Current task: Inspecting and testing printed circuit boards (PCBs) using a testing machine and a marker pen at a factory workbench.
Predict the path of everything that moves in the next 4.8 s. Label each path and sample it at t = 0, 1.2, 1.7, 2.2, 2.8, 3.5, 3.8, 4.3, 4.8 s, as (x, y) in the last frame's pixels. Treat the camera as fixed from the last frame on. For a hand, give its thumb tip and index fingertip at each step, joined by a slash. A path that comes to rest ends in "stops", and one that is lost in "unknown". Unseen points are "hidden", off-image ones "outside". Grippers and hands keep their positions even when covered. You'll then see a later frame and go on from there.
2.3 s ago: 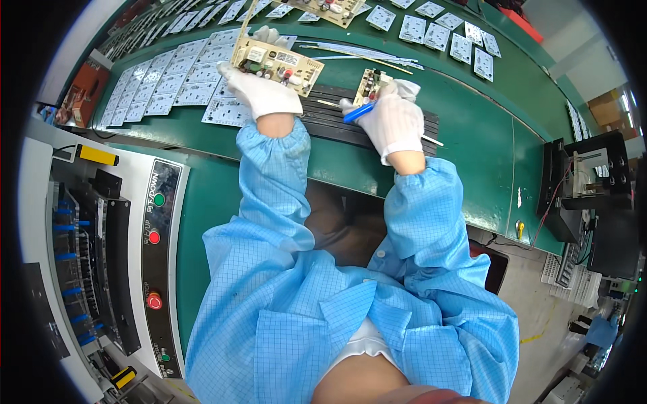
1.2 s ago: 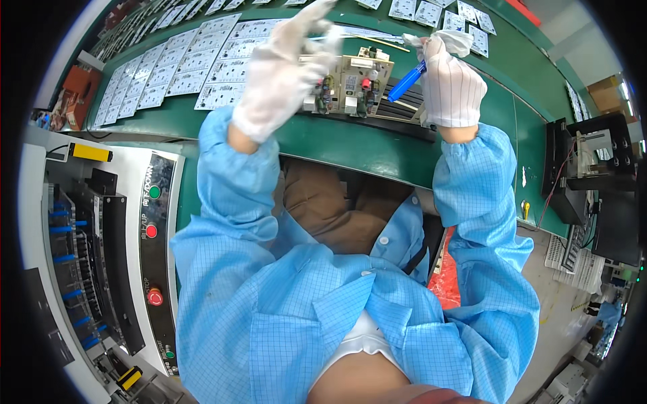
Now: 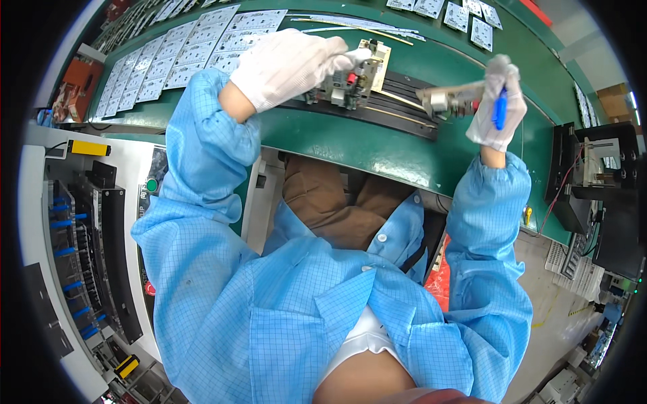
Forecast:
blue marker pen: (500, 109) (582, 112) (527, 39) (528, 18) (415, 143) (435, 74) (516, 97) (567, 83) (529, 68)
small circuit board: (374, 65) (374, 65) (374, 65) (374, 65) (389, 69) outside (486, 63) (542, 58) (527, 48)
small circuit board: (340, 87) (521, 71) (502, 49) stops
small circuit board: (451, 101) (577, 90) (521, 66) stops
left hand: (346, 61)/(335, 54) (520, 69)/(518, 64) (529, 91)/(527, 82) (349, 55)/(374, 50) (381, 35)/(393, 29) outside (487, 37)/(502, 16) (507, 20)/(501, 8) (519, 95)/(526, 86)
right hand: (494, 68)/(492, 60) (591, 99)/(592, 102) (536, 29)/(541, 35) (520, 4)/(523, 15) (408, 117)/(408, 96) (432, 51)/(431, 44) (511, 59)/(500, 50) (572, 58)/(562, 57) (534, 62)/(534, 61)

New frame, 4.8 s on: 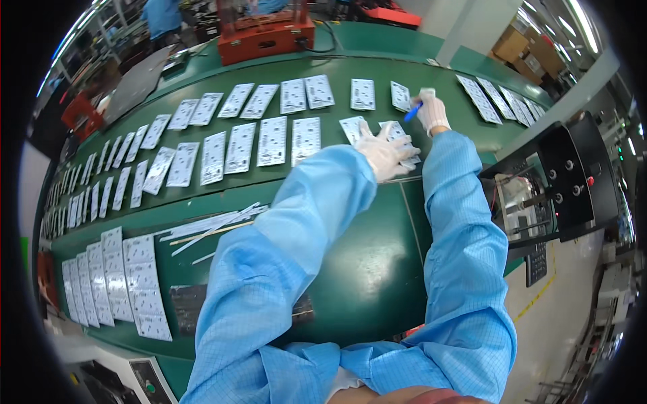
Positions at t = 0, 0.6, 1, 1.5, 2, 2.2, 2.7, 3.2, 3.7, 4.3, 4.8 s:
blue marker pen: (412, 112) (470, 116) (470, 110) (462, 91) (462, 97) (444, 112) (450, 98) (482, 79) (488, 260) (319, 341) (240, 335)
four-board circuit panel: (478, 98) (478, 98) (471, 96) (476, 103) (457, 103) (452, 101) (454, 74) (453, 19) (563, 194) (103, 306) (122, 300)
thin circuit board edge strip: (256, 307) (256, 307) (256, 307) (256, 307) (256, 307) (256, 307) (256, 307) (383, 253) (235, 195) hidden hidden
left hand: (407, 170)/(413, 149) (405, 156)/(405, 140) (404, 153)/(400, 130) (399, 162)/(399, 131) (403, 158)/(405, 141) (422, 154)/(428, 132) (290, 325)/(270, 283) (330, 271)/(337, 262) (226, 218)/(219, 192) (190, 252)/(167, 217) unknown
right hand: (416, 101)/(415, 100) (471, 119)/(481, 115) (488, 109)/(497, 107) (468, 93)/(471, 91) (459, 92)/(467, 102) (451, 108)/(460, 116) (451, 98)/(454, 92) (471, 47)/(465, 36) (501, 216)/(481, 199) (270, 327)/(249, 290) (204, 322)/(188, 290)

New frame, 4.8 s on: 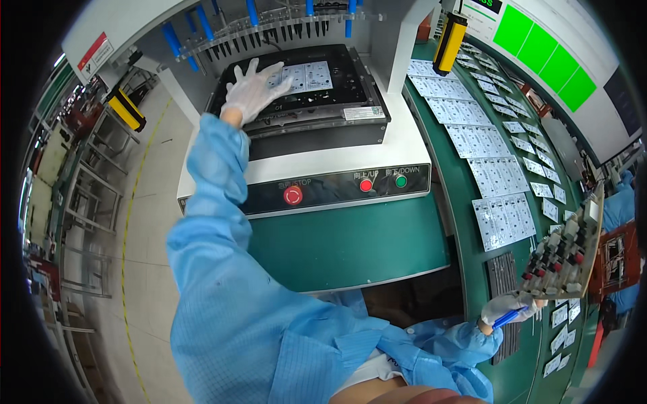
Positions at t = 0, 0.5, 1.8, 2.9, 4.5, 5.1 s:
blue marker pen: (508, 317) (498, 284) (288, 94) (403, 229) (519, 395) (507, 362)
four-board circuit panel: (564, 250) (530, 191) (284, 85) (286, 81) hidden hidden
four-board circuit panel: (291, 80) (287, 70) (314, 240) (314, 240) (535, 295) (533, 314)
left hand: (290, 88)/(280, 66) (257, 82)/(268, 70) (214, 190)/(213, 179) (207, 207)/(210, 200) (532, 234)/(543, 247) (557, 259)/(558, 276)
right hand: (534, 301)/(543, 286) (516, 262)/(524, 249) (279, 82)/(290, 80) (409, 188)/(405, 184) (529, 384)/(532, 377) (523, 353)/(529, 343)

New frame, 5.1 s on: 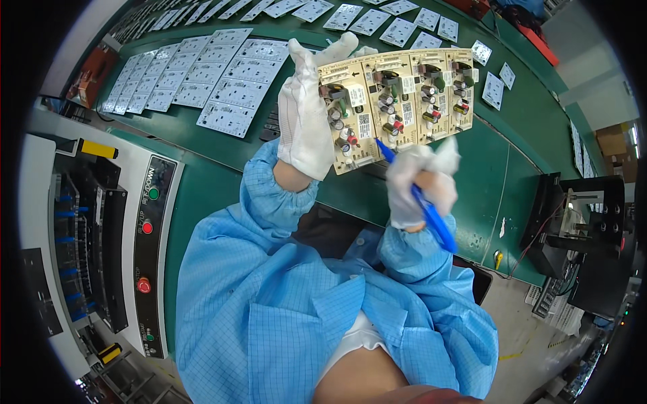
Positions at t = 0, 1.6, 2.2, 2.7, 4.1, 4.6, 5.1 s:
blue marker pen: (420, 198) (452, 169) (469, 176) (464, 183) (461, 150) (415, 175) (428, 120)
four-board circuit panel: (396, 106) (311, 104) (367, 148) (363, 156) (395, 85) (373, 146) hidden
left hand: (286, 48)/(352, 46) (207, 77)/(261, 67) (285, 94)/(327, 115) (270, 106)/(314, 124) (329, 99)/(321, 74) (352, 141)/(335, 132) (348, 95)/(351, 92)
right hand: (431, 166)/(425, 146) (457, 147)/(443, 131) (444, 152)/(450, 129) (448, 153)/(445, 142) (454, 114)/(453, 102) (416, 158)/(408, 138) (427, 106)/(426, 97)

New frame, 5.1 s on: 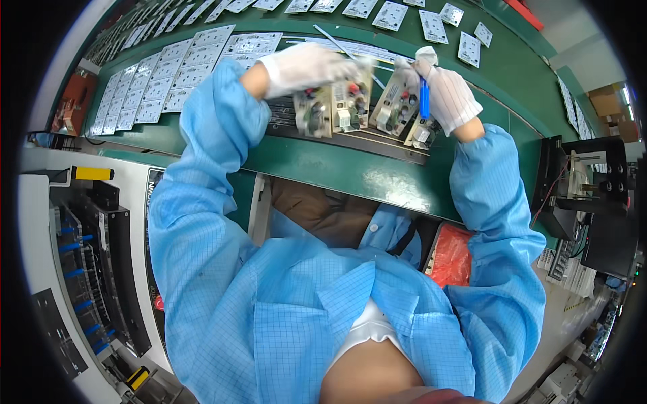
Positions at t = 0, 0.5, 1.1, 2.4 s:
blue marker pen: (425, 96) (515, 85) (500, 93) (511, 94)
small circuit board: (313, 109) (274, 102) (449, 12) (474, 34)
small circuit board: (351, 101) (308, 62) (478, 7) (500, 47)
small circuit board: (395, 101) (490, 78) (503, 79) (481, 66)
small circuit board: (423, 129) (502, 104) (518, 85) (509, 82)
left hand: (340, 79)/(342, 75) (268, 29)/(276, 9) (488, 0)/outside (375, 166)/(361, 130)
right hand: (422, 82)/(420, 72) (508, 66)/(512, 65) (503, 80)/(509, 80) (514, 83)/(516, 83)

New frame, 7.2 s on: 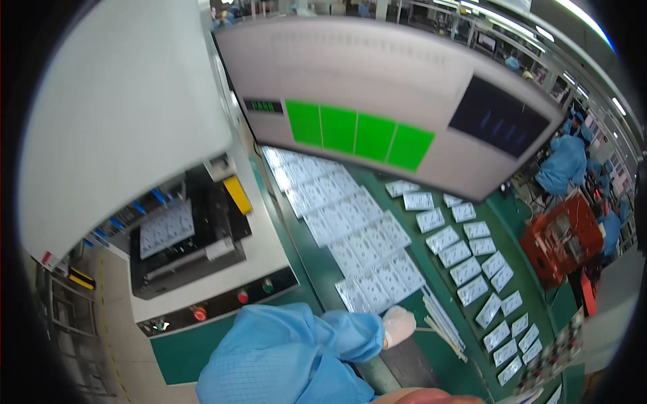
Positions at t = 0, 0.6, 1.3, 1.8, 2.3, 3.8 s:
blue marker pen: hidden outside outside (425, 401) (355, 360) (177, 236)
four-board circuit panel: (167, 228) (167, 228) (167, 228) (167, 228) (169, 211) (234, 343)
four-board circuit panel: (551, 356) (523, 363) outside (429, 348) (321, 299) (163, 227)
left hand: (406, 325)/(403, 326) (440, 338)/(438, 334) (390, 344)/(421, 353) (238, 330)/(253, 321) (157, 224)/(161, 210) (163, 325)/(159, 313)
right hand: (527, 394)/(535, 393) (484, 383)/(490, 382) outside (439, 382)/(441, 378) (359, 332)/(354, 328) (165, 230)/(169, 223)

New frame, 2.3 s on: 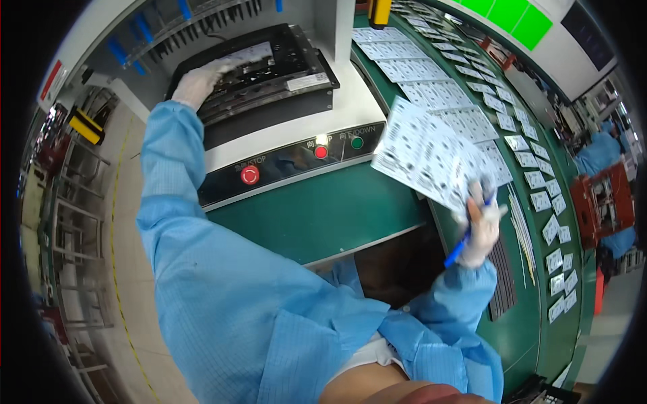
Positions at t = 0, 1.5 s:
blue marker pen: (460, 245) (238, 87)
four-board circuit panel: (235, 61) (287, 224)
four-board circuit panel: (433, 157) (222, 77)
left hand: (214, 74)/(223, 60) (187, 202)/(185, 189)
right hand: (467, 209)/(471, 195) (225, 79)/(230, 74)

